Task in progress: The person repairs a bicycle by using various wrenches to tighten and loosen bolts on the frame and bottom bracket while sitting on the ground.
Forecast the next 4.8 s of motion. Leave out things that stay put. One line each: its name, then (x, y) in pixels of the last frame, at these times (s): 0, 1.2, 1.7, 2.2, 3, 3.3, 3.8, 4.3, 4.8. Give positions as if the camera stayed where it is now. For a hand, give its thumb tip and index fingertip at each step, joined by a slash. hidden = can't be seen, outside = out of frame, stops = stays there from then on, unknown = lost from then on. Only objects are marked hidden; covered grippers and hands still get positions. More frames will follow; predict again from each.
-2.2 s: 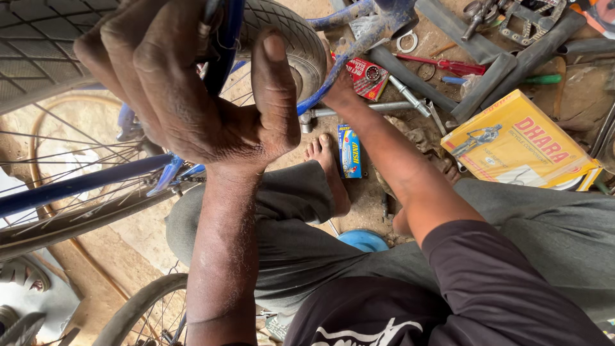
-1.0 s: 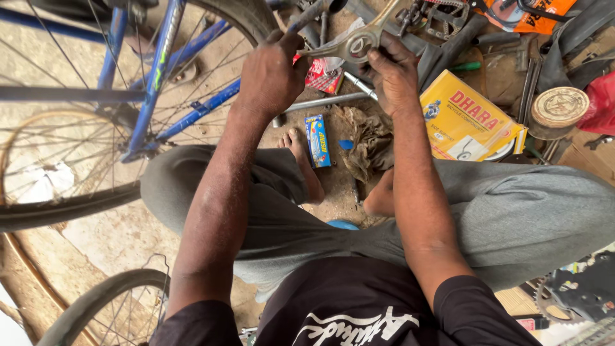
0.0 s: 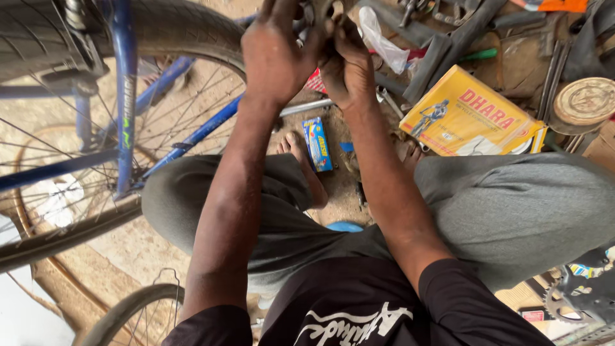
three-armed metal wrench: (323, 15) hidden (328, 25) (337, 13) (325, 19) hidden hidden hidden hidden
steel bottom bracket cup: hidden hidden hidden hidden (355, 28) (336, 18) (331, 21) (333, 17) (333, 14)
left hand: (325, 18)/(302, 1) (306, 13)/(301, 14) (320, 18)/(317, 16) (322, 20)/(319, 9) (314, 3)/(309, 11) (315, 5)/(311, 14) (314, 7)/(313, 15) (308, 4)/(306, 16) (309, 4)/(309, 14)
right hand: (339, 35)/(339, 20) (347, 51)/(351, 54) unknown

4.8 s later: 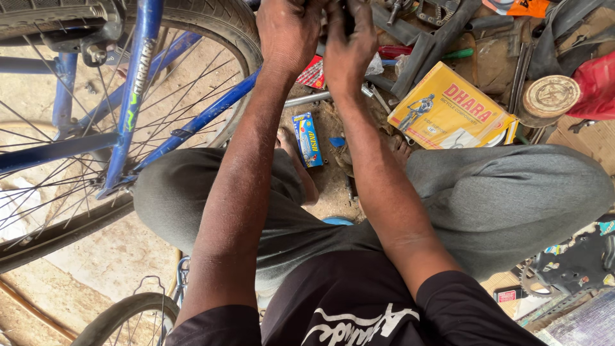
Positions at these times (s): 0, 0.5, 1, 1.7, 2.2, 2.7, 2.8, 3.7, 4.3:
left hand: outside/(321, 4) outside outside outside outside outside outside outside outside

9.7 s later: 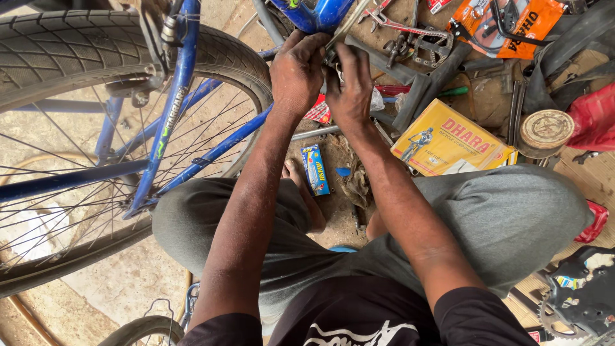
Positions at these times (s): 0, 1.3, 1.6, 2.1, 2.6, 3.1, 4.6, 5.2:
blue bicycle: (176, 106) (176, 106) (176, 106) (176, 106) (176, 106) (176, 106) (185, 107) (188, 124)
three-armed metal wrench: (334, 41) (335, 45) (334, 43) (336, 44) (337, 46) (334, 47) (334, 164) (334, 164)
left hand: (322, 49)/(326, 36) (321, 51)/(327, 41) (320, 52)/(326, 40) (322, 53)/(327, 43) (322, 54)/(326, 43) (322, 56)/(326, 43) (283, 47)/(284, 36) (333, 108)/(332, 102)
right hand: (331, 66)/(340, 45) (329, 65)/(338, 54) (330, 62)/(340, 48) (331, 60)/(340, 48) (339, 50)/(337, 55) (333, 66)/(341, 49) (330, 68)/(348, 51) (340, 68)/(352, 53)

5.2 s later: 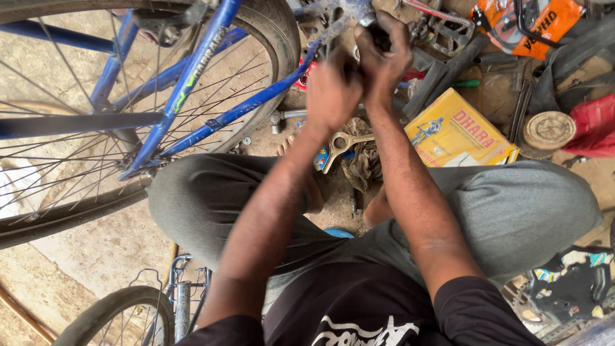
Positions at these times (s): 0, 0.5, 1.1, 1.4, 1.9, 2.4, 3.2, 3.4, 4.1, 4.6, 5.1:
steel bottom bracket cup: (368, 21) (377, 21) (376, 28) (371, 32) (375, 24) (377, 23) (381, 24) (375, 26) stops
left hand: (351, 76)/(351, 70) (353, 55)/(356, 46) (359, 40)/(360, 27) (358, 39)/(358, 22) (360, 41)/(361, 29) (363, 38)/(364, 21) (363, 37)/(366, 27) (364, 39)/(366, 31) stops
right hand: (363, 33)/(379, 18) (368, 34)/(387, 16) (371, 33)/(385, 20) (380, 25)/(377, 30) (365, 33)/(384, 16) (365, 36)/(387, 6) (367, 35)/(390, 17) (362, 34)/(380, 13) (366, 36)/(387, 23) (364, 35)/(388, 18) (360, 36)/(386, 24)

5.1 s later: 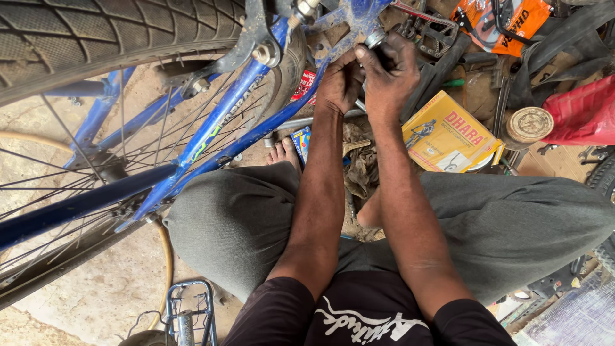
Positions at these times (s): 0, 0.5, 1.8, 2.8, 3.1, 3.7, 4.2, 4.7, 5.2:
left hand: (353, 51)/(358, 43) (353, 50)/(358, 42) (354, 53)/(361, 47) (356, 50)/(360, 46) (351, 54)/(355, 43) (345, 65)/(347, 49) (347, 62)/(345, 44) (345, 62)/(348, 50) (343, 65)/(345, 53)
right hand: (360, 49)/(384, 37) (357, 47)/(377, 36) (368, 49)/(383, 37) (378, 39)/(378, 37) (363, 45)/(383, 33) (360, 54)/(383, 42) stops

